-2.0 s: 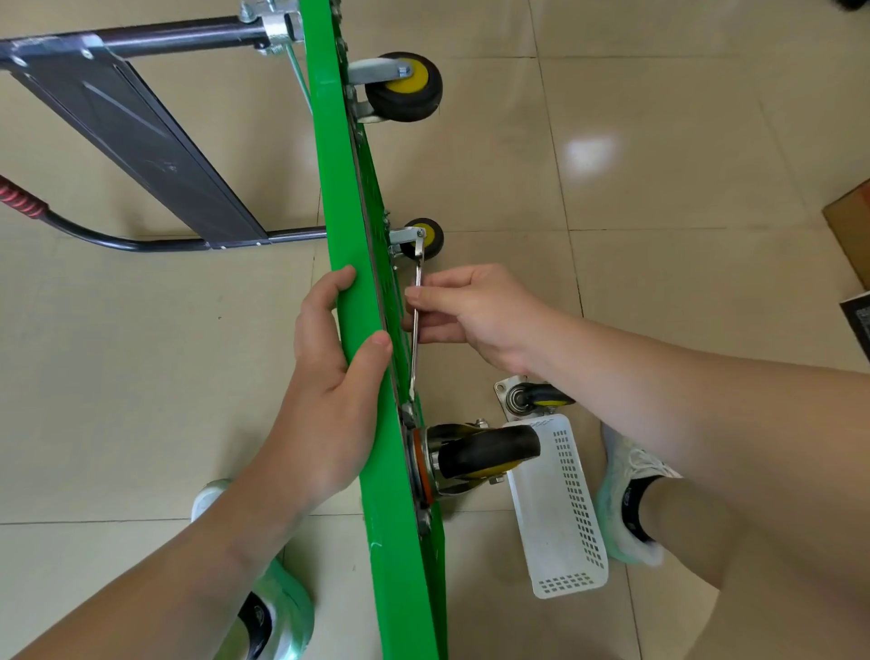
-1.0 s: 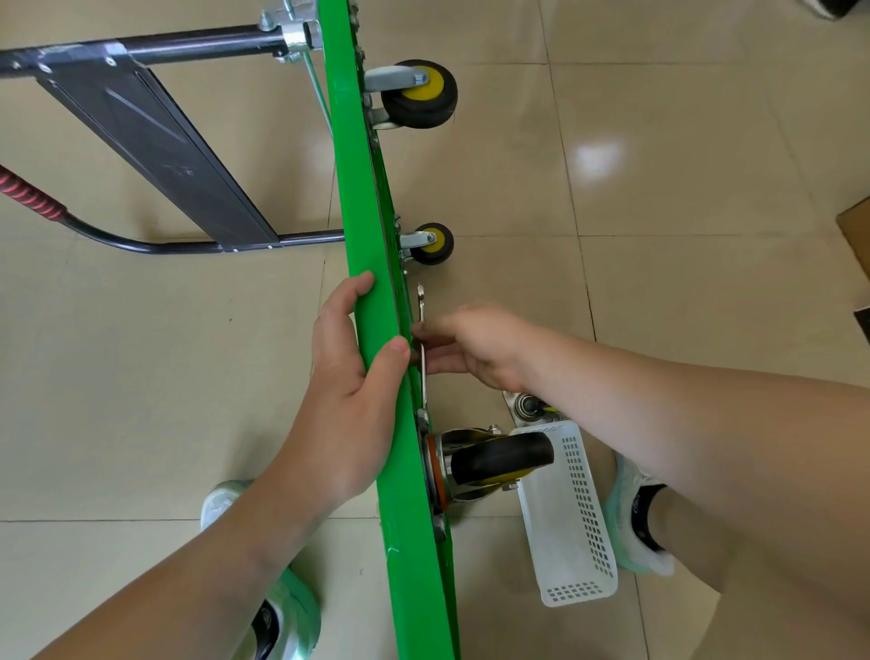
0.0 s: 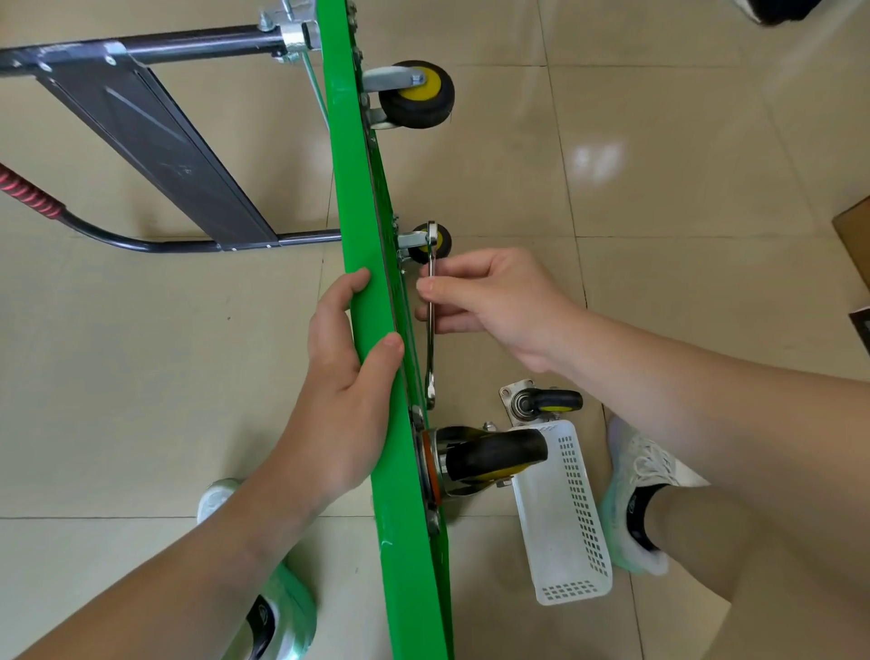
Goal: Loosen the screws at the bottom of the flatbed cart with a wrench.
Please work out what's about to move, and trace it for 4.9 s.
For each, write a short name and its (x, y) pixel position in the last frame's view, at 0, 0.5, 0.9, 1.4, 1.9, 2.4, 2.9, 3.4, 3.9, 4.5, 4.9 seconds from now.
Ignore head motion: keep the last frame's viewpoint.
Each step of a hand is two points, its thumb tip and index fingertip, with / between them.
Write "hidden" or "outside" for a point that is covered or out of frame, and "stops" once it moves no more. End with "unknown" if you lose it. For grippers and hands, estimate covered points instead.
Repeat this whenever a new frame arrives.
silver wrench: (431, 317) (421, 345) (413, 354) (426, 346) (422, 327) (412, 349) (421, 360) (419, 356) (441, 313) (416, 350) (428, 343)
right hand: (421, 290)/(420, 279) (406, 317)/(407, 314) (399, 331)/(397, 331) (422, 345)/(416, 316) (411, 299)/(410, 294) (399, 322)/(397, 324) (413, 331)/(417, 335) (409, 327)/(409, 330) (437, 289)/(435, 281) (404, 329)/(404, 330) (420, 341)/(416, 315)

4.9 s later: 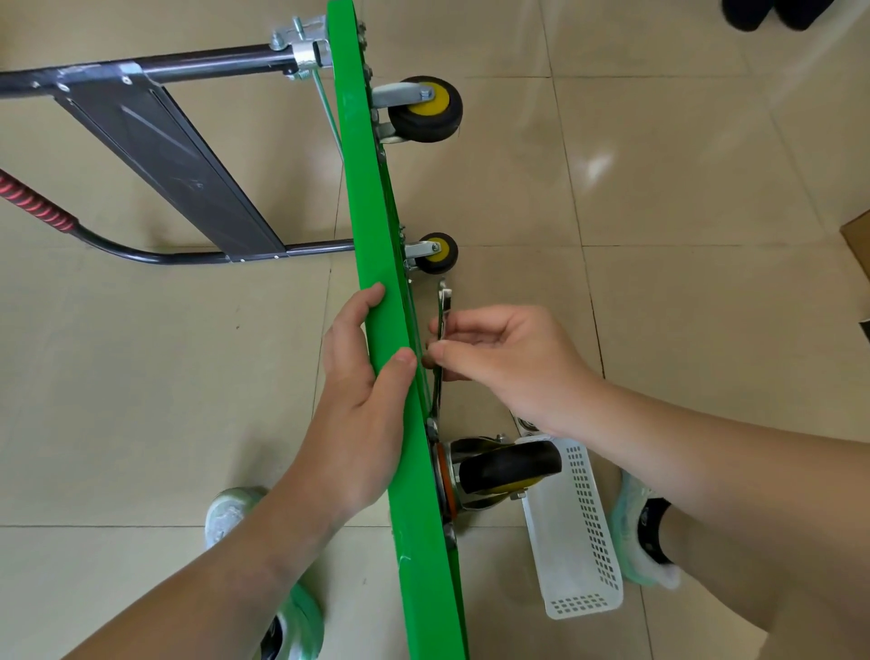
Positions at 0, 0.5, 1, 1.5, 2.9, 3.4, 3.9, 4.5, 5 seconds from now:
silver wrench: (440, 354) (432, 346) (432, 366) (441, 379) (428, 351) (452, 324) (442, 329) (448, 371) (460, 454)
left hand: (405, 354)/(386, 285) (403, 353)/(384, 284) (405, 355)/(388, 283) (407, 350)/(387, 282) (405, 353)/(386, 282) (404, 350)/(385, 283) (407, 350)/(388, 282) (407, 345)/(387, 284) (381, 390)/(371, 328)
right hand: (432, 351)/(428, 325) (423, 317)/(424, 315) (423, 335)/(420, 343) (438, 358)/(437, 361) (420, 336)/(412, 330) (448, 310)/(445, 292) (433, 296)/(428, 294) (444, 370)/(437, 337) (451, 427)/(442, 410)

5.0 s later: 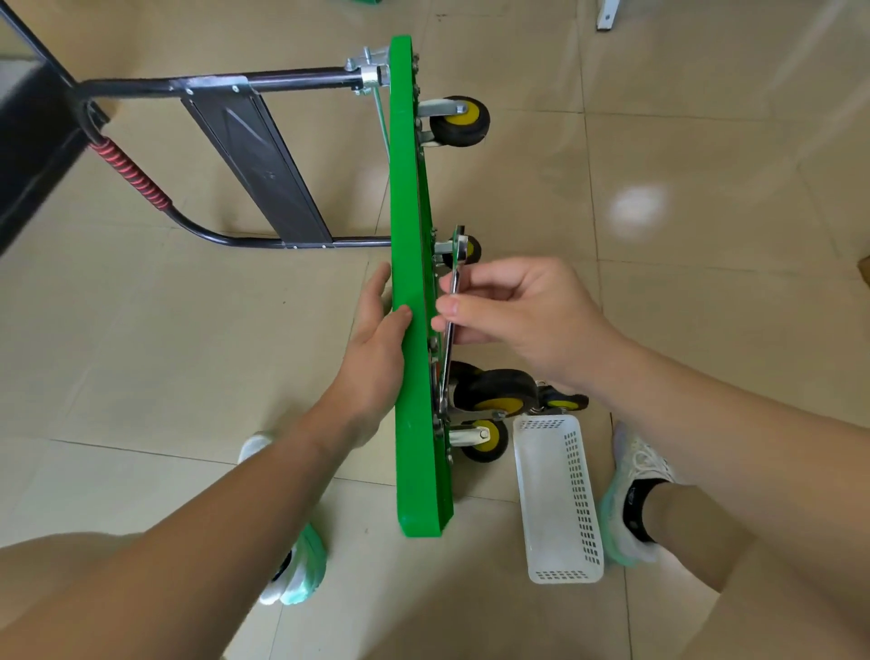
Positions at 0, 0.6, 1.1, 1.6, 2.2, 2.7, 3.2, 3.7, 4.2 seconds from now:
silver wrench: (450, 327) (444, 346) (443, 348) (429, 344) (427, 349) (446, 465) (450, 483) (460, 501) (467, 520)
right hand: (446, 309)/(440, 290) (436, 333)/(429, 314) (430, 326)/(424, 303) (409, 326)/(403, 319) (410, 347)/(386, 334) (446, 478)/(411, 480) (437, 512)/(416, 461) (433, 494)/(422, 490) (451, 565)/(443, 492)

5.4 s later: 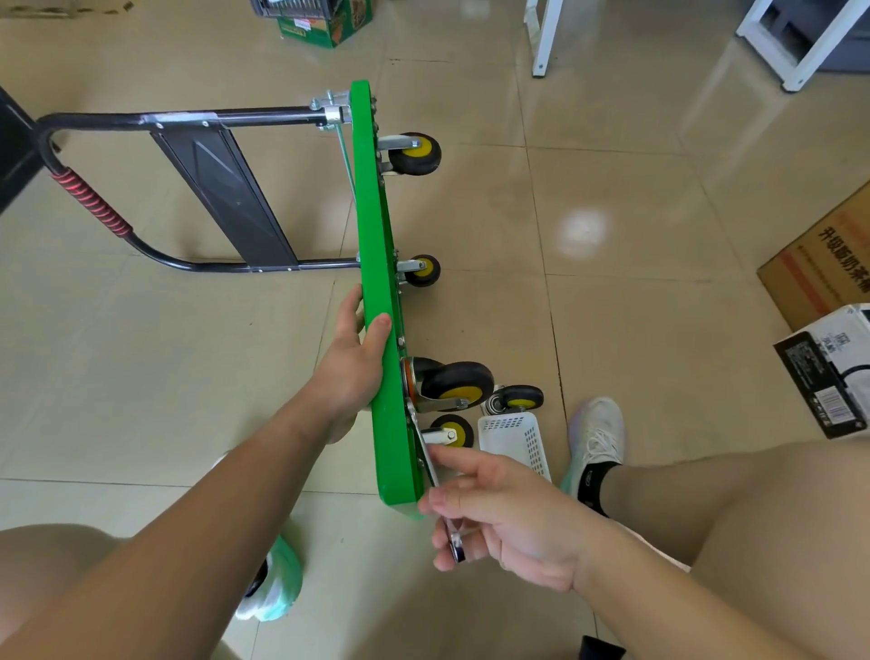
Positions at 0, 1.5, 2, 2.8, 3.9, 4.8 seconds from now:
silver wrench: (435, 482) (448, 504) (439, 497) (430, 467) (433, 490) (448, 499)
right hand: (425, 509)/(404, 460) (440, 530)/(424, 470) (430, 517)/(416, 463) (428, 488)/(415, 441) (420, 498)/(398, 466) (439, 521)/(420, 476)

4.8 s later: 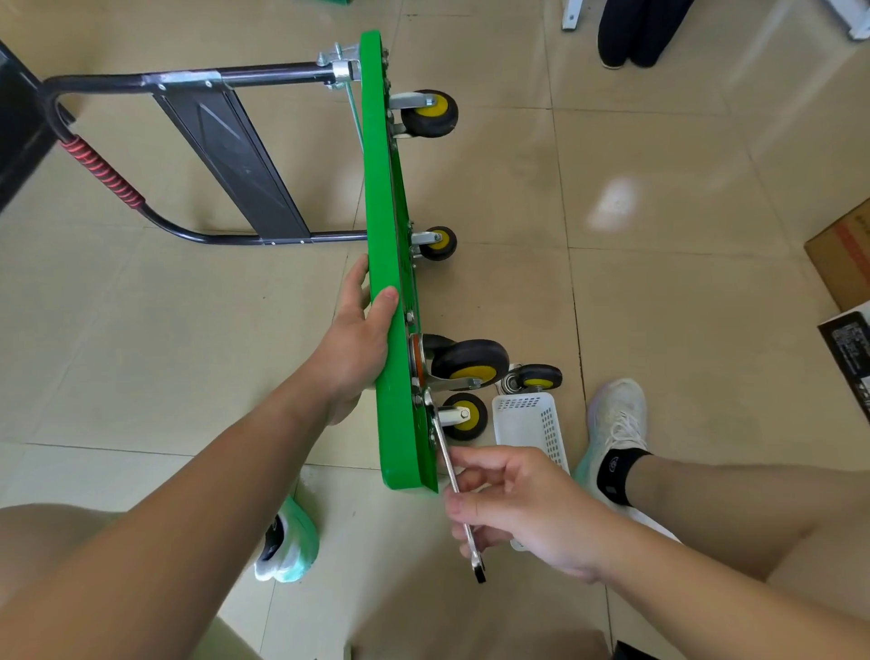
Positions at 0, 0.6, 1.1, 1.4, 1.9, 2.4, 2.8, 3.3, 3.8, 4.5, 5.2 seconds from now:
silver wrench: (454, 486) (442, 478) (452, 480) (445, 477) (442, 467) (447, 496) (439, 471) (438, 457) (449, 492) (441, 450) (445, 486)
right hand: (444, 509)/(425, 461) (433, 491)/(409, 455) (448, 507)/(430, 461) (438, 491)/(416, 462) (432, 479)/(415, 437) (441, 519)/(422, 475) (427, 481)/(406, 461) (429, 475)/(415, 424) (436, 501)/(414, 470) (432, 472)/(418, 428) (433, 492)/(411, 463)

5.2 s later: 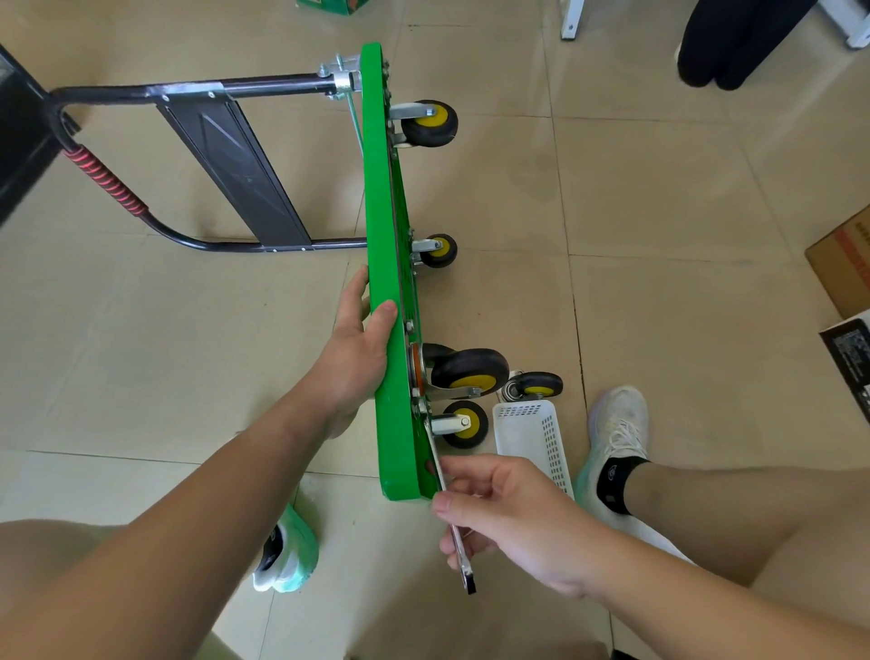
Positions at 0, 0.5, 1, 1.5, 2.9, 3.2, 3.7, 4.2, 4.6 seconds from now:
silver wrench: (446, 497) (441, 480) (444, 502) (438, 484) (441, 489) (437, 485) (440, 497) (441, 481) (438, 467)
right hand: (433, 503)/(411, 474) (431, 490)/(411, 450) (439, 516)/(417, 477) (427, 489)/(407, 467) (425, 496)/(409, 474) (424, 486)/(405, 475) (423, 499)/(405, 481) (427, 477)/(413, 483) (420, 458)/(413, 473)

